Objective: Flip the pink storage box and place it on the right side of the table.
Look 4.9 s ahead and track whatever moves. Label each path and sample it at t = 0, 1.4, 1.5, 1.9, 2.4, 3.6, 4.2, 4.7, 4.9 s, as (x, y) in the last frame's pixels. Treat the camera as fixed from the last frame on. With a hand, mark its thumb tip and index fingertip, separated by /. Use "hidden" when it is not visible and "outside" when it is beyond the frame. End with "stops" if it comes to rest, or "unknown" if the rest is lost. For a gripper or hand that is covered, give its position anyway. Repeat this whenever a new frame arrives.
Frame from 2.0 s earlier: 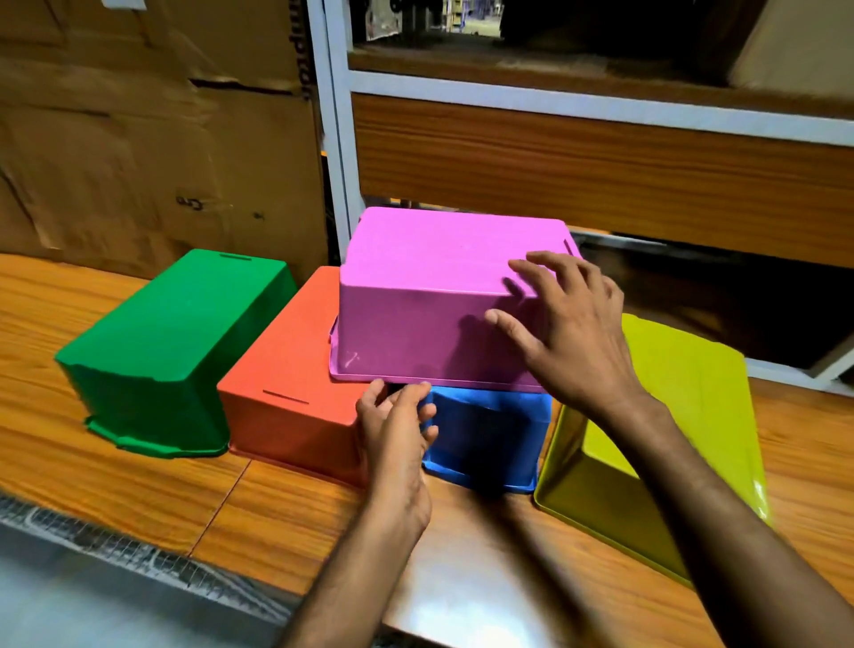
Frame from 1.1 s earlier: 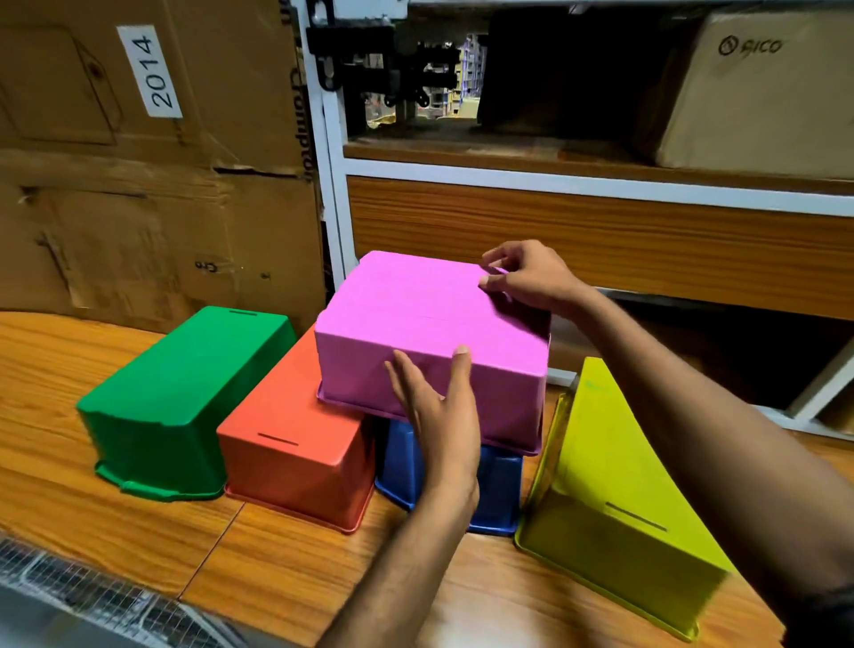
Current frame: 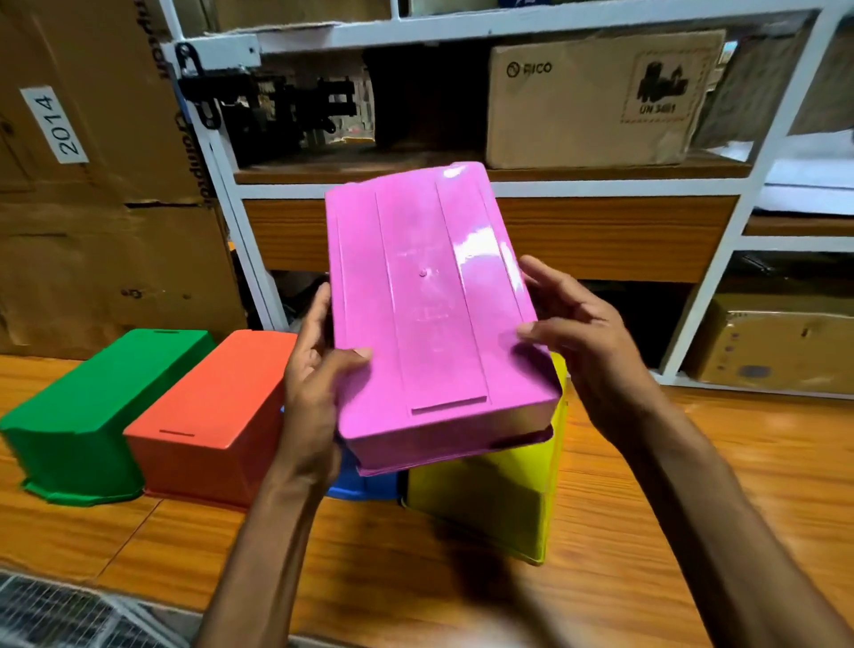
pink storage box: (434, 314) (486, 231) (478, 235) (442, 252) (534, 288) outside hidden outside outside
left hand: (362, 349)/(332, 286) (444, 302)/(440, 259) (480, 329)/(465, 279) (464, 360)/(450, 309) (423, 317)/(420, 299) outside outside outside outside
right hand: (530, 340)/(526, 263) (523, 267)/(540, 226) (511, 257)/(525, 223) (465, 307)/(474, 253) (571, 330)/(578, 285) unknown

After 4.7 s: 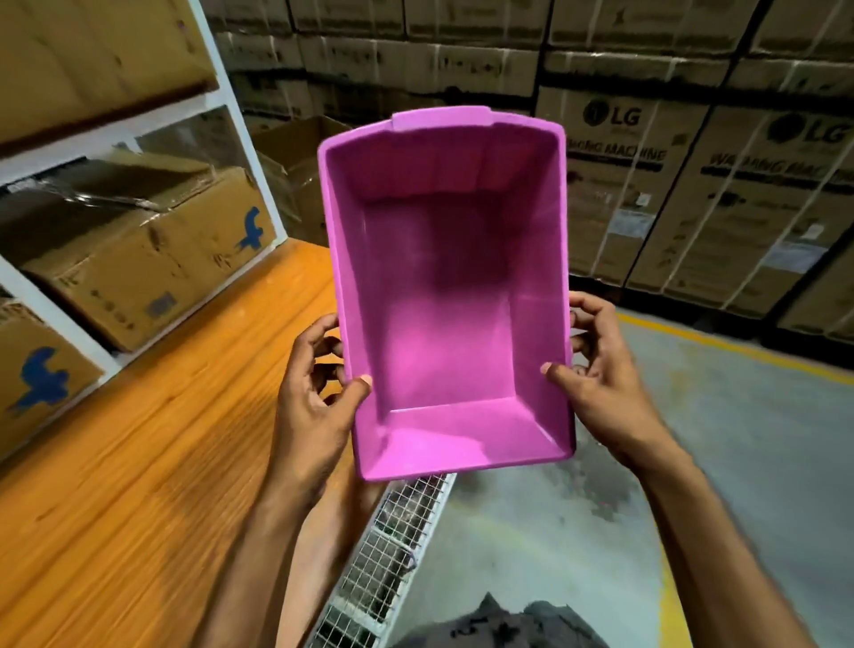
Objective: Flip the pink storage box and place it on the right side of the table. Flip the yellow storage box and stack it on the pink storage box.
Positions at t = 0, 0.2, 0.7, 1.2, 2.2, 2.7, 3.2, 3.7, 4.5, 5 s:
pink storage box: (451, 294) (400, 304) (324, 301) (299, 298) (282, 300) (277, 303) (279, 299) (281, 297) (281, 275) (281, 275)
left hand: (367, 383)/(343, 317) (336, 352)/(306, 300) (304, 301)/(284, 276) (290, 287)/(264, 270) (293, 279)/(263, 271) (281, 279)/(263, 279) (277, 266)/(263, 274) (286, 272)/(273, 276) (380, 322)/(348, 315) outside
right hand: (548, 372)/(555, 303) (488, 319)/(475, 259) (392, 237)/(366, 227) (367, 228)/(346, 217) (362, 220)/(339, 210) (356, 221)/(336, 212) (353, 217)/(337, 209) (362, 220)/(354, 216) (415, 259)/(390, 237) (482, 624)/(418, 627)

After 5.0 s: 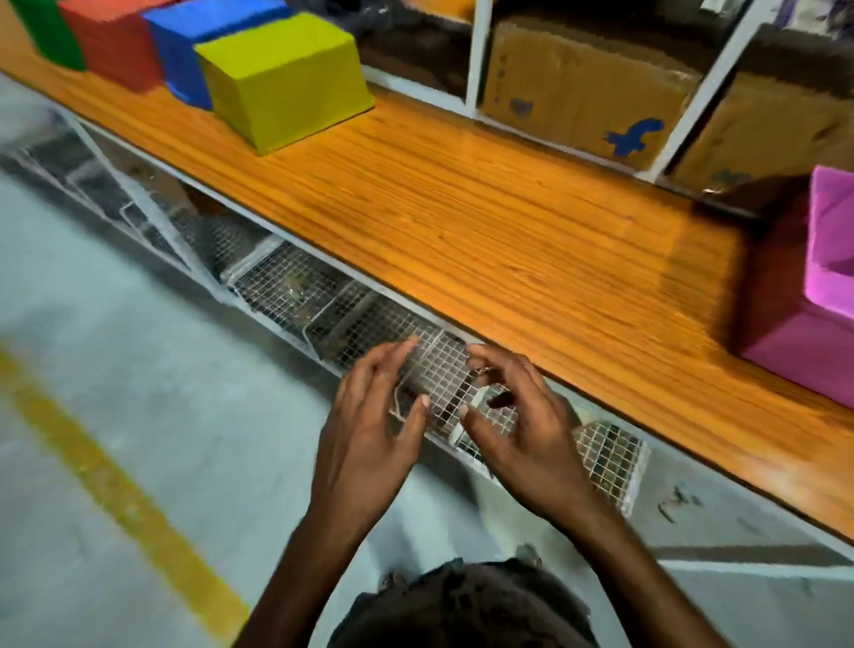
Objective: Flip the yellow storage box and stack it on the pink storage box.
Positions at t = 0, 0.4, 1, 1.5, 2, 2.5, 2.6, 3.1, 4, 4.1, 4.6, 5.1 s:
yellow storage box: (284, 83) (284, 83) (284, 83) (284, 83) (284, 83) (289, 69) (292, 49) (276, 69) (295, 73) (299, 50) outside outside
left hand: (425, 398)/(412, 336) (256, 285)/(234, 243) (119, 139)/(99, 107) (118, 71)/(113, 45) (200, 75)/(192, 51) (192, 23)/outside (190, 3)/outside outside outside outside outside outside
right hand: (463, 409)/(468, 347) (301, 288)/(301, 238) (170, 140)/(169, 104) (151, 85)/(166, 61) (223, 106)/(247, 80) (218, 51)/(251, 15) (210, 23)/outside outside (226, 29)/(260, 13) (215, 32)/(260, 5) (212, 29)/outside outside

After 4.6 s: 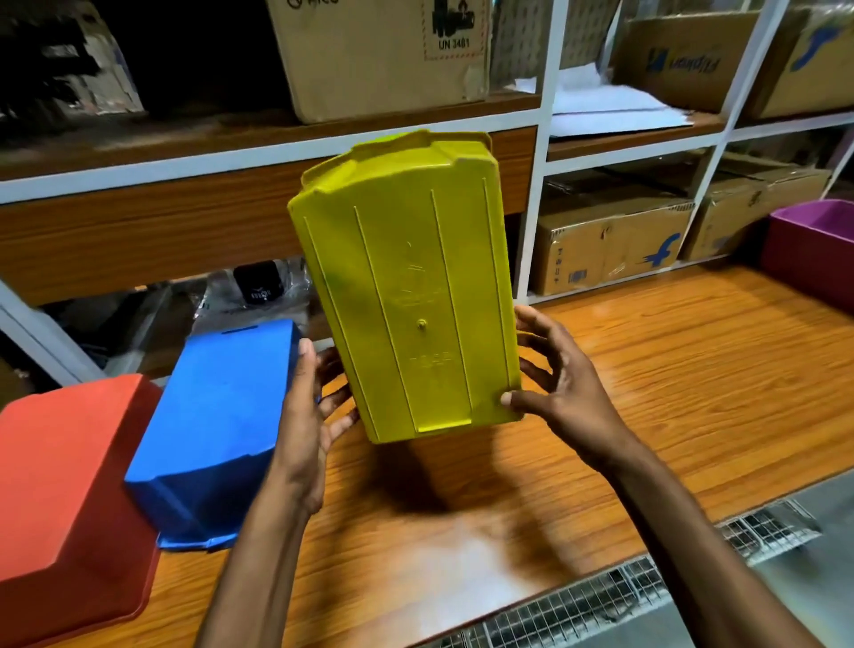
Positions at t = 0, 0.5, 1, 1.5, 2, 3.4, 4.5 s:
yellow storage box: (414, 287) (418, 267) (417, 331) (447, 349) (518, 387) outside outside
left hand: (308, 343)/(338, 346) (299, 342)/(348, 335) (352, 363)/(359, 362) (369, 405)/(359, 358) (419, 424)/(407, 357) outside outside
right hand: (503, 398)/(510, 313) (567, 291)/(514, 309) (500, 356)/(491, 284) (527, 388)/(520, 294) (617, 445)/(618, 347) outside outside

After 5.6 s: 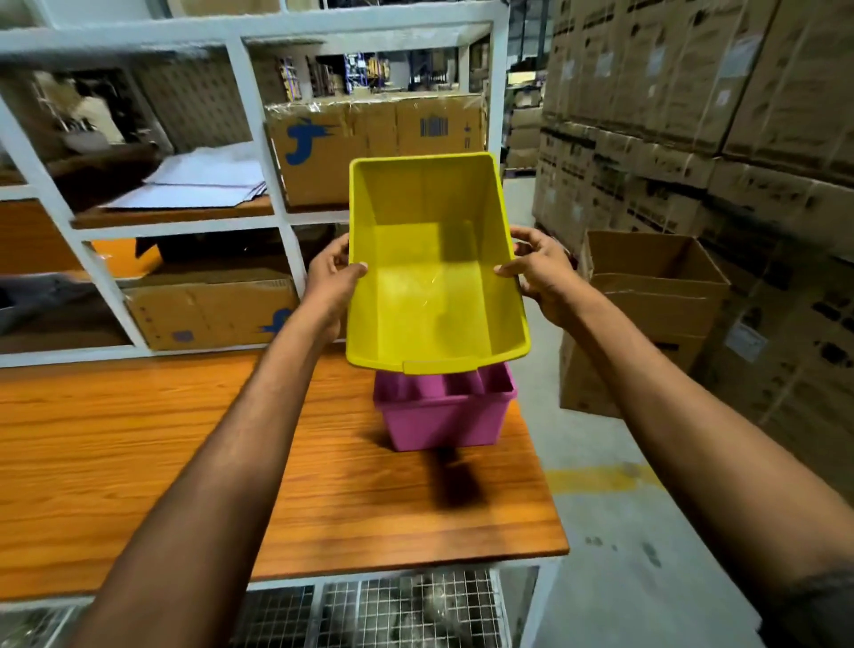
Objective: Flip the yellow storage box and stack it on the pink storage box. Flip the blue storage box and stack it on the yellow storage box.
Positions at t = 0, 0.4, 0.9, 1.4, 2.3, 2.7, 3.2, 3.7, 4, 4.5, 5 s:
yellow storage box: (432, 263) (438, 303) (438, 322) (438, 343) (442, 341) (442, 341) hidden hidden hidden hidden hidden
left hand: (362, 270)/(361, 238) (376, 289)/(377, 277) (376, 301)/(379, 300) (378, 336)/(381, 331) (371, 459)/(348, 416) outside/(238, 605) outside outside outside outside outside
right hand: (500, 279)/(497, 237) (495, 291)/(482, 270) (490, 311)/(488, 296) (492, 334)/(491, 322) (451, 430)/(444, 396) outside/(323, 597) outside outside outside outside outside

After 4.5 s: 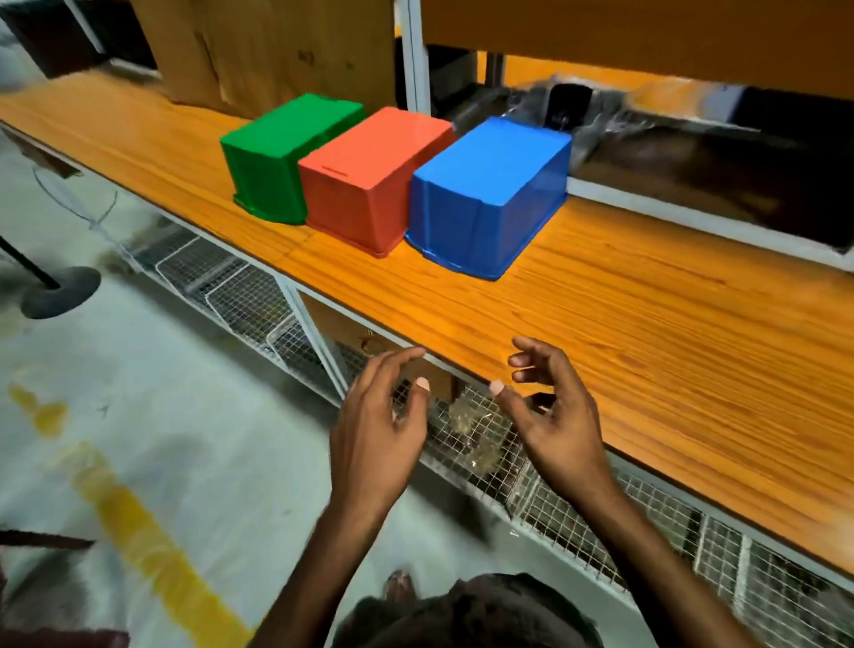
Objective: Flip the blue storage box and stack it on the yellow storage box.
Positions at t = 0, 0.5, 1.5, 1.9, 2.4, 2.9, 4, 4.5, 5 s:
blue storage box: (488, 195) (488, 195) (510, 235) (542, 168) (546, 110) (526, 189) (545, 206) (592, 190) (568, 230)
left hand: (418, 375)/(421, 338) (418, 247)/(421, 225) (449, 172)/(453, 189) (439, 121)/(457, 132) (419, 73)/(462, 99) (444, 106)/(466, 124) (462, 173)/(473, 145) (523, 149)/(537, 97) (502, 146)/(514, 137)
right hand: (491, 378)/(512, 334) (463, 262)/(475, 236) (529, 207)/(540, 218) (563, 181)/(573, 169) (568, 177)/(592, 137) (623, 112)/(593, 126) (575, 223)/(603, 161) (615, 238)/(632, 211) (641, 217)/(644, 203)

